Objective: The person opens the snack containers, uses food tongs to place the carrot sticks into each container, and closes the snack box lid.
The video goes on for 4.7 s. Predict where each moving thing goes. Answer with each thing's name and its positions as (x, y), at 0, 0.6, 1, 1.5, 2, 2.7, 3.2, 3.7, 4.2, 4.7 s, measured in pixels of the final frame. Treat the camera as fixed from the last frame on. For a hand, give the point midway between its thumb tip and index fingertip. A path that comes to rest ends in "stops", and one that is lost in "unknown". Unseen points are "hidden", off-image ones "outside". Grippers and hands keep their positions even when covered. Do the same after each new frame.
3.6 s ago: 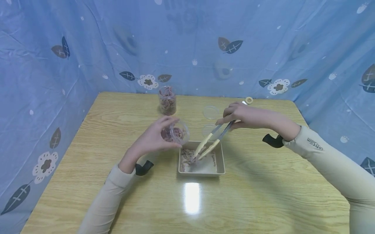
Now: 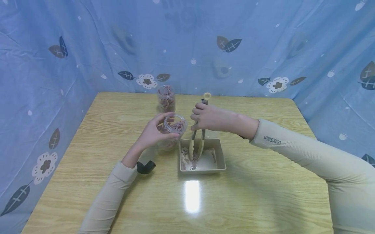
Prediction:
clear plastic snack jar: (171, 131) (172, 131) (173, 129) (178, 134) (183, 139) (172, 126) (168, 118) (165, 117) (161, 118) (161, 118)
metal tongs with yellow tips: (199, 132) (205, 133) (219, 131) (232, 125) (225, 117) (238, 120) (243, 131) (241, 145) (245, 135) (255, 121)
bunch of reddish carrot sticks: (194, 165) (193, 166) (193, 164) (195, 147) (186, 137) hidden hidden hidden hidden hidden
left hand: (177, 124) (177, 125) (178, 126) (185, 133) (189, 138) (175, 120) (165, 111) (164, 111) (160, 110) (158, 110)
right hand: (199, 127) (207, 131) (221, 130) (238, 123) (231, 115) (245, 119) (247, 133) (246, 148) (252, 139) (262, 125)

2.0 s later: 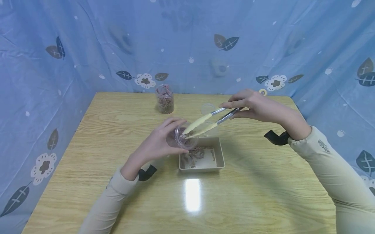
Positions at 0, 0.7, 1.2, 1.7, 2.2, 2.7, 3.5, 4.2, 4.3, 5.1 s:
clear plastic snack jar: (182, 137) (170, 125) (166, 117) (163, 116) (160, 117) (159, 117) (158, 121) stops
metal tongs with yellow tips: (223, 115) (236, 118) (241, 128) (239, 143) (243, 132) (254, 119) (263, 114) (265, 117) stops
left hand: (187, 137) (173, 119) (163, 110) (162, 110) (158, 109) (156, 109) (154, 109) (162, 113) stops
right hand: (229, 113) (242, 117) (245, 131) (244, 146) (250, 137) (261, 123) (268, 116) (269, 122) (270, 121) (272, 121)

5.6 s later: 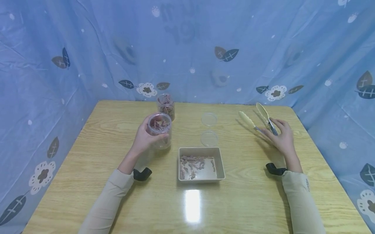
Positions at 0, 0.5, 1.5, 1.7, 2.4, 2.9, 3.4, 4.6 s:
clear plastic snack jar: (160, 131) (161, 131) (163, 132) (163, 132) (162, 132) (167, 127) (176, 123) (190, 124)
clear round plastic lid: (209, 119) (209, 119) (209, 118) (210, 118) (212, 120) (215, 115) (215, 108) (196, 120)
left hand: (163, 124) (164, 124) (166, 126) (166, 126) (166, 126) (172, 123) (183, 120) (197, 122)
right hand: (268, 125) (244, 121) (210, 119) (209, 120) (212, 119) (215, 116) (217, 111) (200, 121)

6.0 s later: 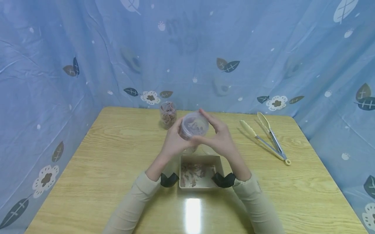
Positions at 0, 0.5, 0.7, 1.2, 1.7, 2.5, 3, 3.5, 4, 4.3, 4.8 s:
clear plastic snack jar: (192, 131) (192, 131) (193, 134) (197, 141) (192, 132) (195, 136) (199, 153) (197, 142) (194, 133) (194, 135) (201, 159)
clear round plastic lid: (195, 124) (193, 125) (195, 128) (200, 133) (194, 125) (197, 130) (201, 144) (200, 135) (196, 127) (196, 129) (202, 152)
left hand: (196, 128) (196, 128) (199, 131) (203, 138) (196, 128) (201, 134) (204, 150) (203, 139) (197, 130) (199, 132) (206, 156)
right hand: (198, 124) (198, 124) (203, 124) (204, 131) (198, 123) (203, 125) (203, 141) (200, 135) (196, 127) (200, 126) (205, 145)

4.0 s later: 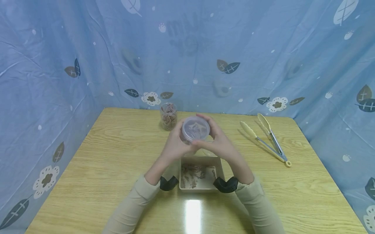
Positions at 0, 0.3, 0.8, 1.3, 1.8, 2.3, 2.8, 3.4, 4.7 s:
clear plastic snack jar: (194, 135) (194, 136) (200, 160) (198, 156) (194, 140) (194, 137) (194, 145) (192, 138) (188, 129)
clear round plastic lid: (196, 129) (196, 130) (202, 153) (200, 149) (197, 133) (196, 131) (196, 139) (194, 133) (189, 123)
left hand: (197, 131) (199, 133) (206, 158) (203, 154) (199, 137) (198, 134) (201, 144) (197, 137) (191, 126)
right hand: (196, 128) (200, 127) (204, 146) (200, 148) (197, 133) (197, 131) (197, 138) (195, 133) (208, 131)

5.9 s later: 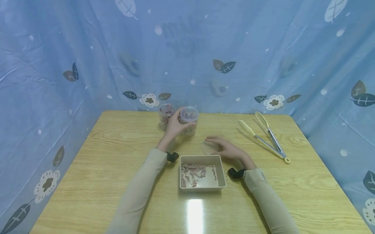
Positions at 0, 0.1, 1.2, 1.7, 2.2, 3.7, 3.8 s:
left hand: (191, 114) (191, 114) (190, 112) (188, 113) (182, 118) (167, 113) (167, 112)

